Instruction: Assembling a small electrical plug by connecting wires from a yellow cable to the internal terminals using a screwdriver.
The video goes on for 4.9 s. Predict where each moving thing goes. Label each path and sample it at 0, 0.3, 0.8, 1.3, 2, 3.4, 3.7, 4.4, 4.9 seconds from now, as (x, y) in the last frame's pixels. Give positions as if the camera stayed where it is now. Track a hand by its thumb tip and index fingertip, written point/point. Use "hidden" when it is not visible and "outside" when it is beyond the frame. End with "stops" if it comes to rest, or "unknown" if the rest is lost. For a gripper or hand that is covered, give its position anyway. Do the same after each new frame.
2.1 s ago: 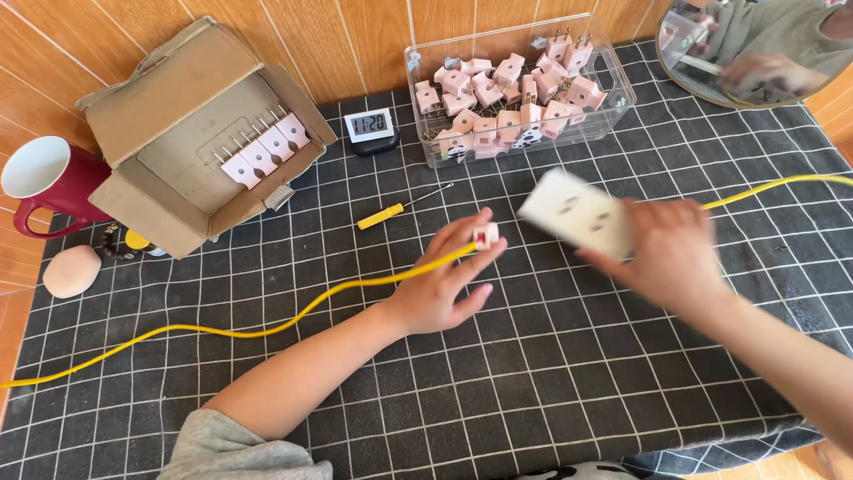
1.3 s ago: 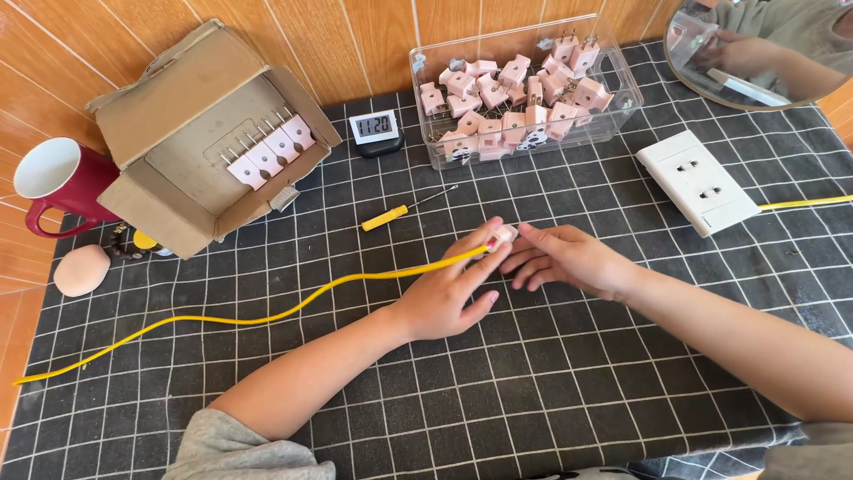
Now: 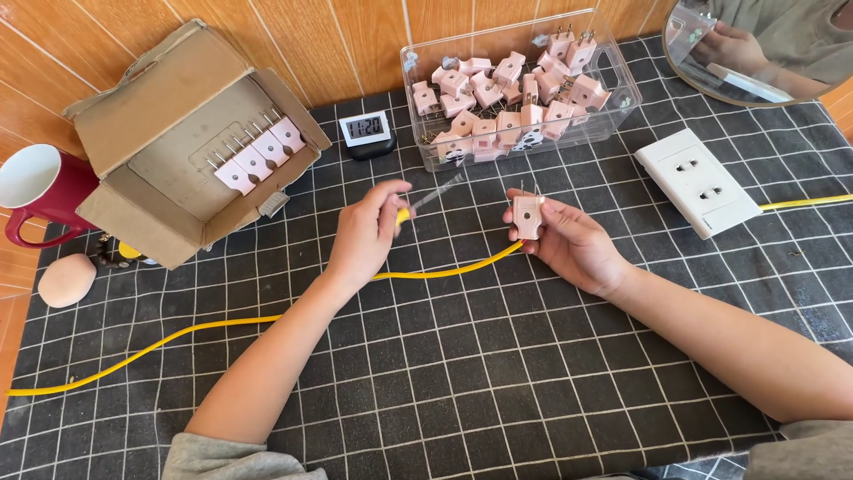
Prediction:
yellow screwdriver: (405, 213) (437, 222) (452, 228) (458, 239) (449, 231) (445, 225) (443, 232) (444, 233) (446, 226)
left hand: (397, 203)/(409, 192) (440, 236)/(423, 221) (442, 238)/(451, 227) (446, 248)/(466, 245) (445, 240)/(451, 226) (437, 233)/(451, 212) (440, 231)/(446, 213) (437, 232)/(445, 220) (439, 238)/(450, 210)
right hand: (542, 206)/(508, 191) (539, 210)/(508, 197) (536, 210)/(503, 199) (534, 215)/(503, 201) (524, 219)/(508, 204) stops

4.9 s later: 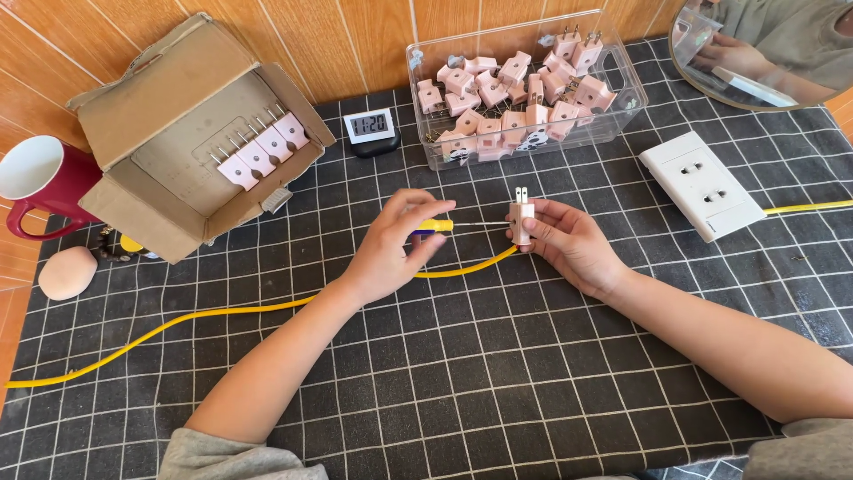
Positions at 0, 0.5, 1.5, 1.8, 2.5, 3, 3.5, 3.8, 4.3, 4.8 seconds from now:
yellow screwdriver: (449, 225) (447, 225) (450, 228) (450, 233) (450, 235) (453, 237) (454, 243) (460, 236) (474, 276) (465, 270)
pink plug body: (522, 223) (521, 222) (523, 223) (522, 223) (523, 224) (529, 224) (532, 224) (537, 222) (543, 222) (542, 204)
pink plug cover half: hidden hidden hidden hidden hidden (516, 222) (503, 209) stops
metal plug prong: hidden hidden hidden hidden hidden hidden (543, 199) (524, 207) (526, 205) (527, 220)
metal plug prong: hidden hidden hidden hidden hidden hidden (512, 197) (517, 200) (520, 200) (519, 220)
left hand: (442, 237)/(453, 208) (441, 228)/(448, 214) (449, 242)/(453, 214) (439, 229)/(448, 228) (442, 230)/(448, 230) (448, 240)/(454, 230) (450, 249)/(454, 241) (450, 242)/(469, 221) (463, 275)/(468, 264) (459, 269)/(463, 261)
right hand: (522, 221)/(513, 203) (521, 221)/(512, 204) (520, 223)/(513, 203) (520, 224)/(514, 204) (520, 225)/(515, 204) (521, 219)/(509, 208) (528, 214)/(515, 210) (534, 212)/(513, 208) (536, 212)/(519, 203) (537, 217)/(552, 164)

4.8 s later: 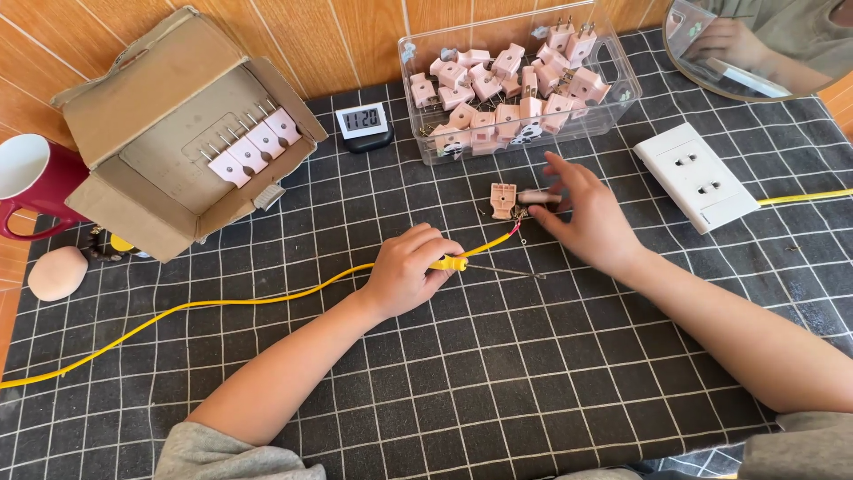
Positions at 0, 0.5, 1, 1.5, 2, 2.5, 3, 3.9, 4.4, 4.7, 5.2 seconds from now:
yellow screwdriver: (462, 264) (445, 261) (453, 267) (455, 275) (453, 276) (467, 283) (460, 241) (456, 235) stops
pink plug body: (538, 197) (540, 194) (566, 184) (603, 172) stops
pink plug cover half: (503, 200) (501, 198) (533, 171) (578, 152) stops
left hand: (457, 264)/(460, 255) (449, 253)/(449, 247) (455, 256)/(457, 253) (456, 260)/(458, 257) (453, 262)/(454, 257) (466, 266)/(463, 263) (459, 250)/(463, 231) (448, 242)/(460, 228) stops
right hand: (533, 210)/(549, 157) (498, 259)/(492, 201) (503, 255)/(494, 201) (494, 254)/(477, 206) (496, 230)/(483, 190) (545, 198)/(530, 226) (540, 216)/(529, 204) (536, 222)/(526, 209) (535, 222)/(525, 211) (533, 224)/(525, 215) (530, 227)/(522, 222)

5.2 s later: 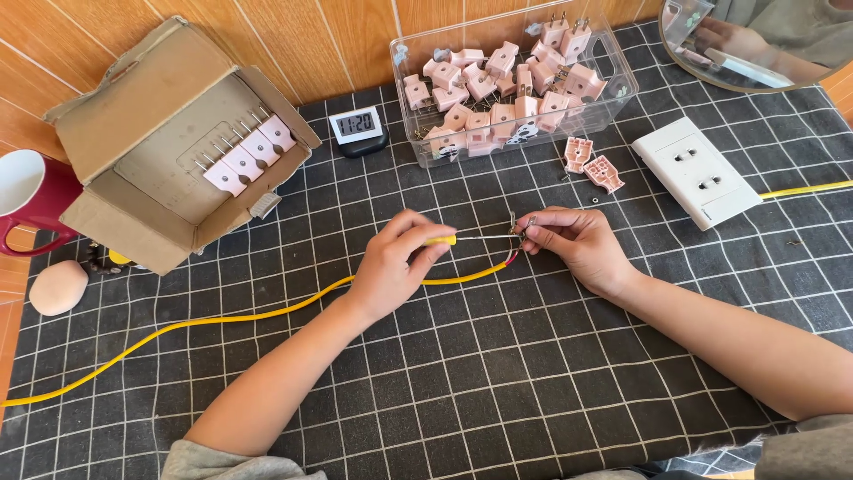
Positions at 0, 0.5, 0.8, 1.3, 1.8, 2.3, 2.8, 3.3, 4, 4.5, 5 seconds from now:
yellow screwdriver: (452, 239) (446, 244) (472, 284) (474, 286) (476, 293) (475, 275) (447, 237) (450, 239) (452, 236) (446, 245) (469, 284)
left hand: (447, 243)/(454, 230) (437, 233)/(440, 237) (470, 291)/(461, 274) (463, 286)/(464, 276) (465, 287)/(465, 280) (476, 282)/(473, 261) (439, 241)/(454, 230) (442, 244)/(454, 234) (445, 243)/(456, 227) (437, 236)/(444, 233) (460, 288)/(465, 277)

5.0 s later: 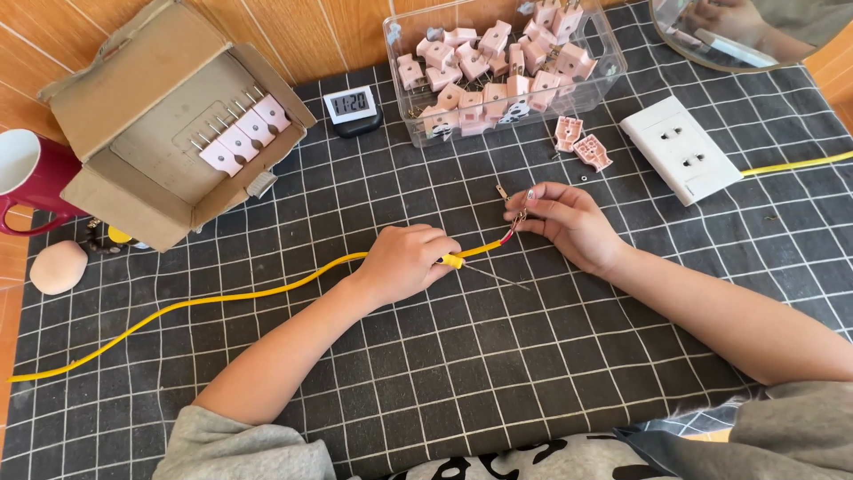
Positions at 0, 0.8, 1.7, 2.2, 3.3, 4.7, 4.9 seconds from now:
yellow screwdriver: (460, 263) (453, 270) (464, 272) (441, 255) (455, 267) (455, 209) (454, 212)
yellow cable: (260, 293) (221, 256) stops
pink plug body: (592, 152) (592, 152) (586, 151) (507, 197) (498, 236) (526, 188) (526, 189)
metal plug prong: (525, 207) (505, 231) (498, 256) (480, 230) (489, 235) (517, 182) (516, 184)
left hand: (451, 266)/(456, 255) (462, 243)/(468, 235) (485, 257)/(490, 249) (466, 232)/(472, 226) (470, 236)/(477, 234) (450, 216)/(453, 205) (449, 217)/(448, 210)
right hand: (528, 201)/(524, 204) (510, 234)/(504, 231) (578, 164)/(593, 143) (504, 214)/(499, 220) (481, 245)/(500, 264) (511, 190)/(503, 189) (512, 191)/(503, 184)

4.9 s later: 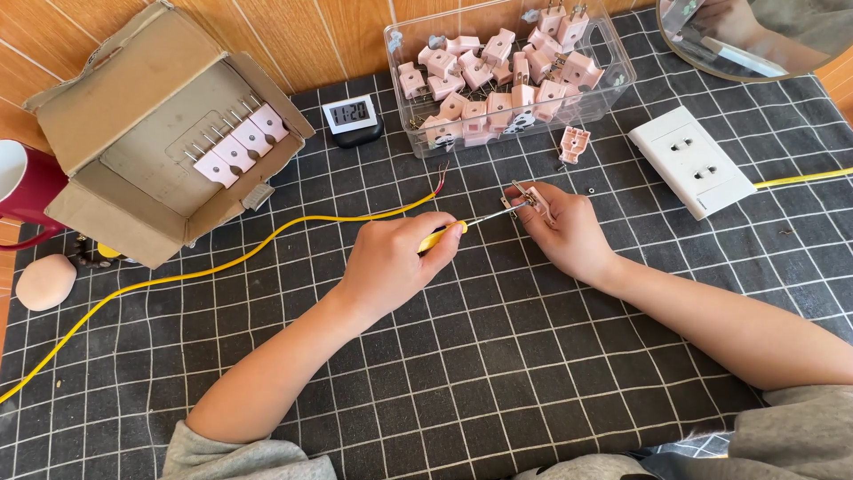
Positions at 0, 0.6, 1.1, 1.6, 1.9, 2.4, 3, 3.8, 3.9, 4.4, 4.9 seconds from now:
yellow screwdriver: (461, 227) (475, 234) (480, 237) (475, 236) (475, 234) (456, 205) (436, 239) (451, 283) (451, 281) (451, 281) (450, 274)
pink plug body: (536, 201) (533, 205) (530, 208) (531, 209) (532, 206) (544, 201) (526, 232) (510, 258) (508, 255) (506, 266) (504, 262)
metal plug prong: (524, 195) (521, 198) (518, 200) (518, 202) (519, 199) (545, 180) (523, 206) (505, 228) (503, 231) (491, 245) (491, 244)
metal plug prong: (508, 207) (508, 207) (508, 207) (508, 207) (508, 207) (508, 207) (484, 237) (496, 256) (492, 256) stops
left hand: (457, 232)/(455, 225) (479, 250)/(476, 220) (486, 254)/(487, 249) (489, 259)/(482, 219) (470, 250)/(481, 237) (451, 209)/(459, 193) (474, 235)/(483, 233) (483, 254)/(492, 253) stops
right hand: (520, 202)/(511, 195) (515, 205)/(512, 195) (510, 204)/(508, 194) (514, 208)/(509, 200) (508, 206)/(508, 197) (545, 177)/(524, 205) (523, 210)/(500, 239) (496, 233)/(511, 277) (493, 243)/(509, 277) (488, 262)/(511, 286) (487, 266)/(511, 288)

